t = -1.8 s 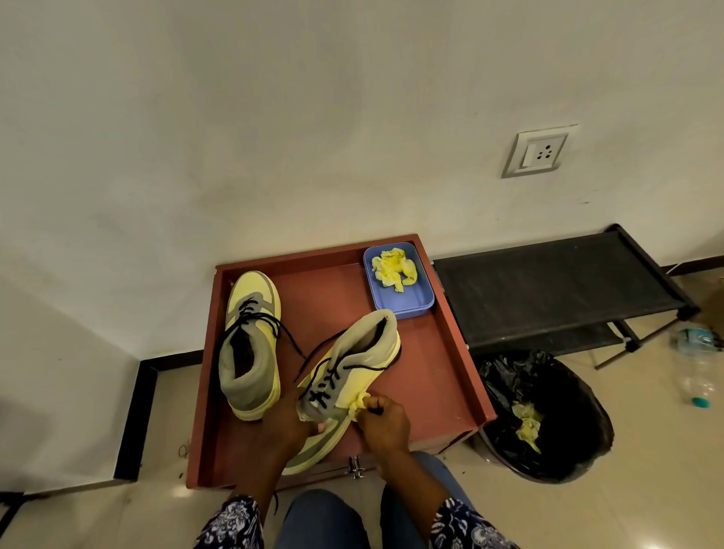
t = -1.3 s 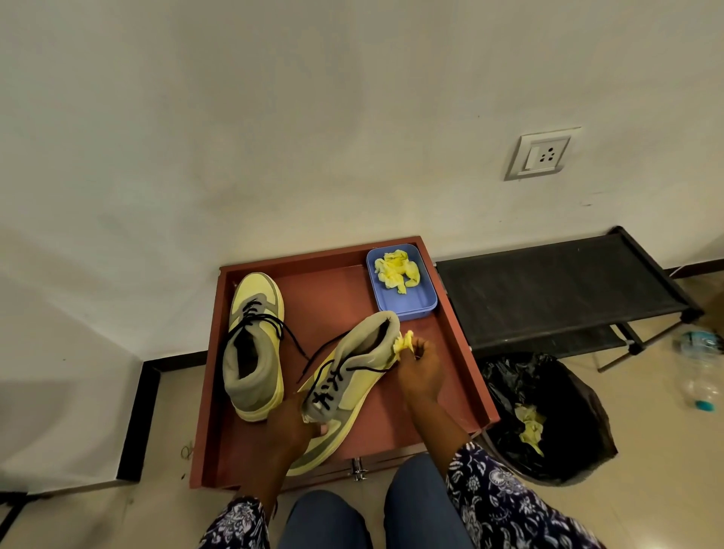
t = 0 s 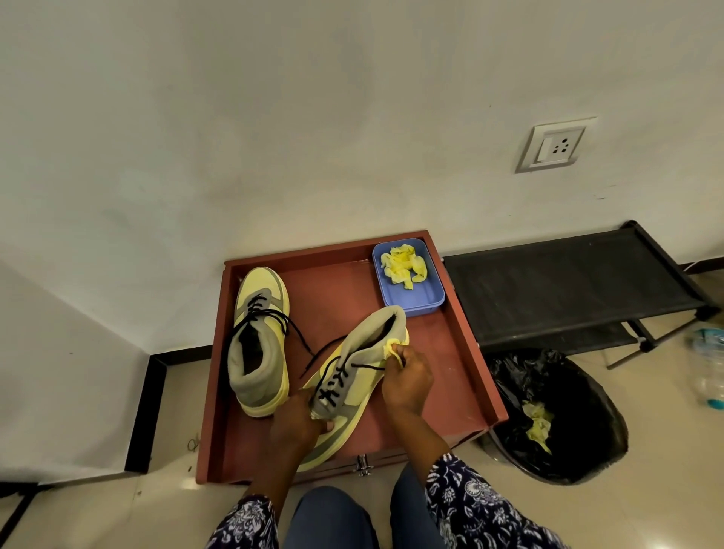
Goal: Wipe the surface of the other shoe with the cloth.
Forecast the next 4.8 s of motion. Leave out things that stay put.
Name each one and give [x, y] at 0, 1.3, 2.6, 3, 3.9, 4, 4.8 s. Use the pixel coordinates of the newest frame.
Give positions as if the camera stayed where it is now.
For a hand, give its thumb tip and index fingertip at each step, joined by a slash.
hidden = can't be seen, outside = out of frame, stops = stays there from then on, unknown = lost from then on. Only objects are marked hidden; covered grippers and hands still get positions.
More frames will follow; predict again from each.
small yellow cloth: [393, 350] [386, 350] [406, 335] [398, 345] [406, 325] [406, 326] [365, 352]
right hand: [394, 355]/[395, 346] [388, 362]/[382, 349] [403, 340]/[402, 330] [393, 355]/[395, 341] [402, 332]/[398, 320] [403, 333]/[398, 319] [359, 367]/[359, 351]

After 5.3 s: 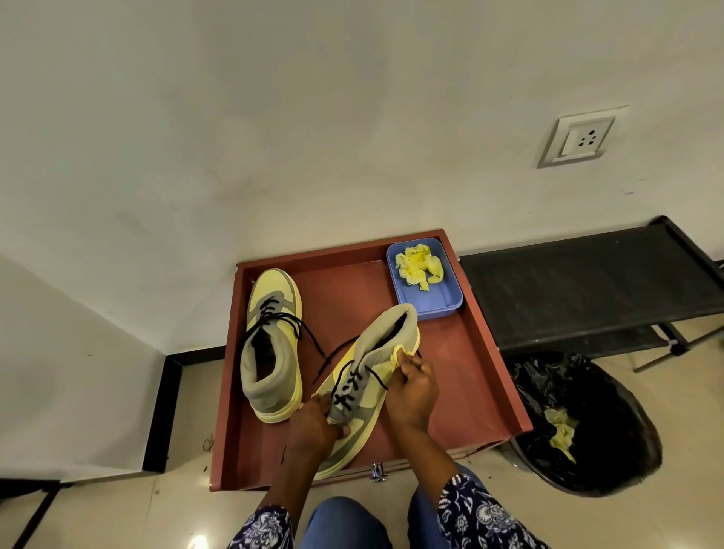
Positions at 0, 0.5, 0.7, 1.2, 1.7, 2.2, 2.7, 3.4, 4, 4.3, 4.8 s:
yellow and grey sneaker: [364, 383] [364, 382] [362, 383] [359, 394] [363, 400] [366, 398] [373, 403] stops
small yellow cloth: [399, 355] [419, 346] [412, 359] [404, 389] [444, 363] [427, 384] [466, 363] [460, 387] [460, 383] [451, 389] [456, 381]
left hand: [348, 427]/[335, 391] [348, 429]/[332, 393] [348, 430]/[334, 395] [338, 435]/[328, 393] [334, 433]/[334, 384] [378, 377]/[361, 358] [388, 370]/[384, 366] [391, 378]/[388, 373] stops
right hand: [401, 363]/[403, 351] [419, 352]/[421, 338] [405, 366]/[410, 350] [404, 397]/[398, 384] [443, 361]/[436, 352] [429, 388]/[426, 373] [466, 363]/[464, 355] [466, 389]/[457, 388] [461, 386]/[451, 389] [452, 394]/[441, 396] [462, 388]/[454, 388]

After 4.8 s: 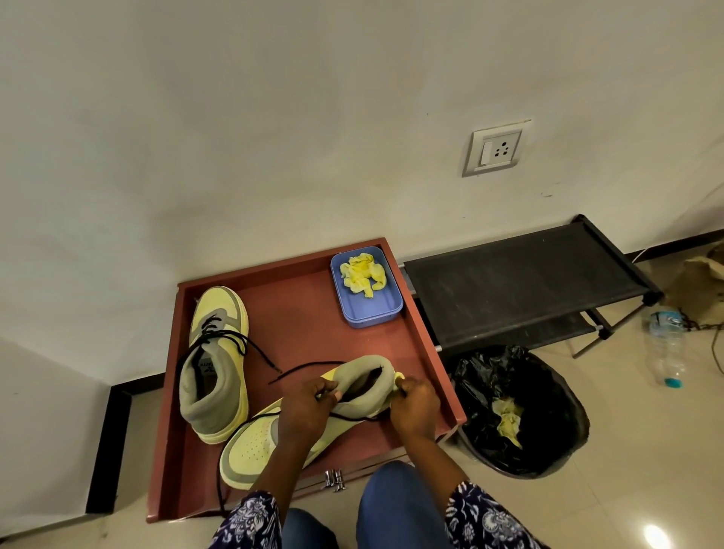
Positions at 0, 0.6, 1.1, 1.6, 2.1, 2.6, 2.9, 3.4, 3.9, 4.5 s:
small yellow cloth: [397, 381] [398, 385] [388, 398] [388, 402] [405, 386] [406, 391] [409, 384] [391, 390] [387, 395] [387, 394]
left hand: [336, 387]/[334, 378] [338, 388]/[336, 381] [337, 389]/[335, 382] [334, 387]/[333, 380] [326, 382]/[324, 378] [380, 384]/[373, 364] [374, 380]/[371, 364] [374, 379]/[368, 367] stops
right hand: [402, 388]/[396, 389] [403, 397]/[393, 396] [392, 400]/[384, 401] [391, 401]/[380, 405] [407, 388]/[399, 379] [394, 399]/[395, 383] [408, 383]/[416, 383] [388, 391]/[381, 389] [389, 401]/[377, 395] [390, 403]/[380, 393]

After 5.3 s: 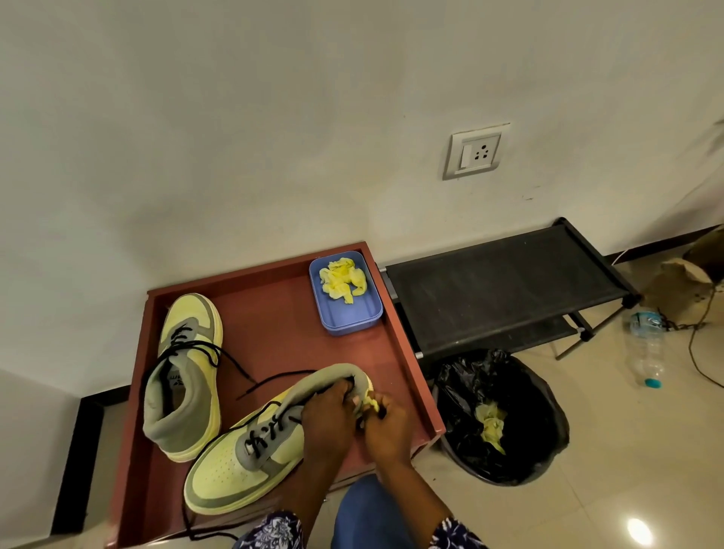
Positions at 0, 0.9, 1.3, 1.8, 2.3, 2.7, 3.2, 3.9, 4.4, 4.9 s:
yellow and grey sneaker: [279, 436] [283, 437] [284, 437] [294, 439] [308, 400] [295, 387] [289, 387] [289, 386] stops
small yellow cloth: [370, 402] [381, 389] [370, 372] [393, 397] [404, 420] [360, 435] [350, 439] [351, 426] [313, 446] [335, 445]
left hand: [348, 392]/[346, 377] [317, 389]/[317, 369] [317, 393]/[318, 373] [321, 391]/[326, 385] [340, 368]/[341, 373] [312, 374]/[319, 372] [308, 392]/[292, 371] [311, 421]/[283, 402] [312, 415]/[280, 396] [309, 419]/[286, 399]
right hand: [369, 409]/[357, 403] [376, 385]/[372, 382] [376, 382]/[357, 371] [394, 409]/[373, 394] [404, 420]/[386, 410] [358, 440]/[348, 427] [351, 446]/[337, 434] [351, 436]/[342, 427] [317, 456]/[316, 440] [328, 455]/[339, 441]

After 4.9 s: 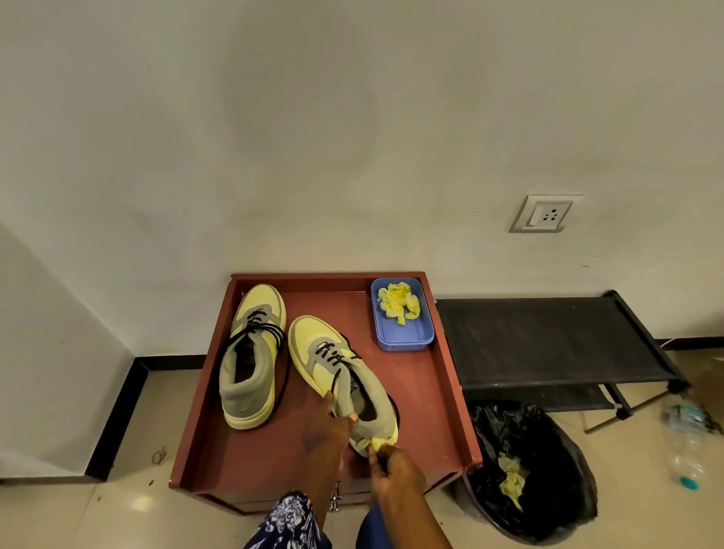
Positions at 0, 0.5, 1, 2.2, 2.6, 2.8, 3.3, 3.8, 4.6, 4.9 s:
yellow and grey sneaker: [344, 381] [345, 380] [341, 380] [333, 383] [331, 385] [334, 384] [332, 383] [331, 391] stops
small yellow cloth: [378, 446] [362, 447] [384, 445] [361, 387] [364, 421] [364, 426] [356, 431] [354, 437] [345, 463] [364, 450]
left hand: [355, 418]/[334, 396] [353, 416]/[328, 393] [347, 416]/[326, 390] [316, 412]/[308, 388] [315, 416]/[306, 389] [319, 417]/[308, 394] [340, 414]/[329, 410] [335, 438]/[331, 433] [331, 436]/[321, 437] [328, 434]/[317, 432]
right hand: [372, 453]/[381, 445] [365, 458]/[371, 446] [388, 439]/[388, 432] [370, 398]/[354, 381] [363, 435]/[360, 412] [362, 437]/[361, 416] [355, 433]/[350, 417] [351, 440]/[348, 424] [353, 466]/[347, 451] [369, 462]/[358, 444]

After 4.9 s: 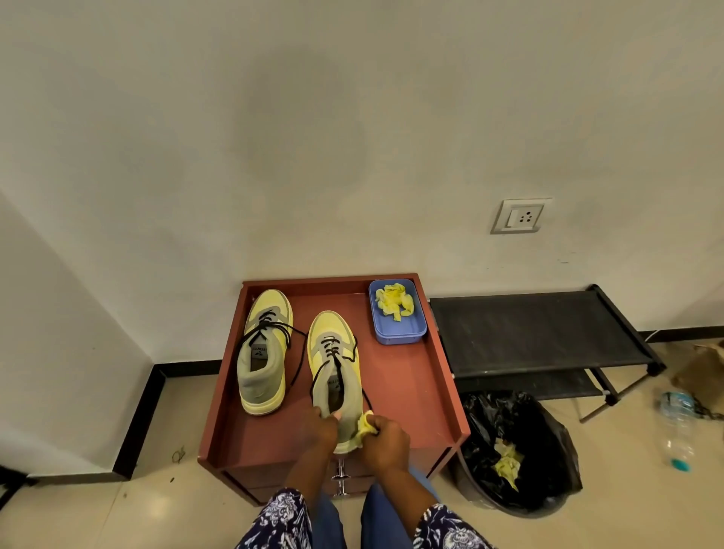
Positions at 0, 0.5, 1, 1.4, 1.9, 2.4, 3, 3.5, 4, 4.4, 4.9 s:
small yellow cloth: [365, 426] [358, 423] [361, 412] [360, 380] [362, 398] [366, 419] [365, 376] [359, 374] [365, 396] [360, 420] [364, 397]
left hand: [334, 415]/[324, 416] [334, 413]/[327, 418] [333, 415]/[332, 425] [333, 413]/[319, 415] [333, 414]/[318, 412] [334, 411]/[318, 407] [333, 410]/[317, 402] [331, 410]/[316, 402] [331, 408]/[321, 405] [333, 411]/[322, 405] [337, 409]/[333, 420]
right hand: [370, 435]/[360, 422] [358, 428]/[355, 412] [363, 417]/[358, 400] [363, 383]/[359, 371] [362, 408]/[355, 394] [365, 429]/[356, 414] [361, 384]/[355, 373] [361, 381]/[354, 367] [365, 404]/[360, 386] [358, 428]/[355, 412] [366, 402]/[359, 386]

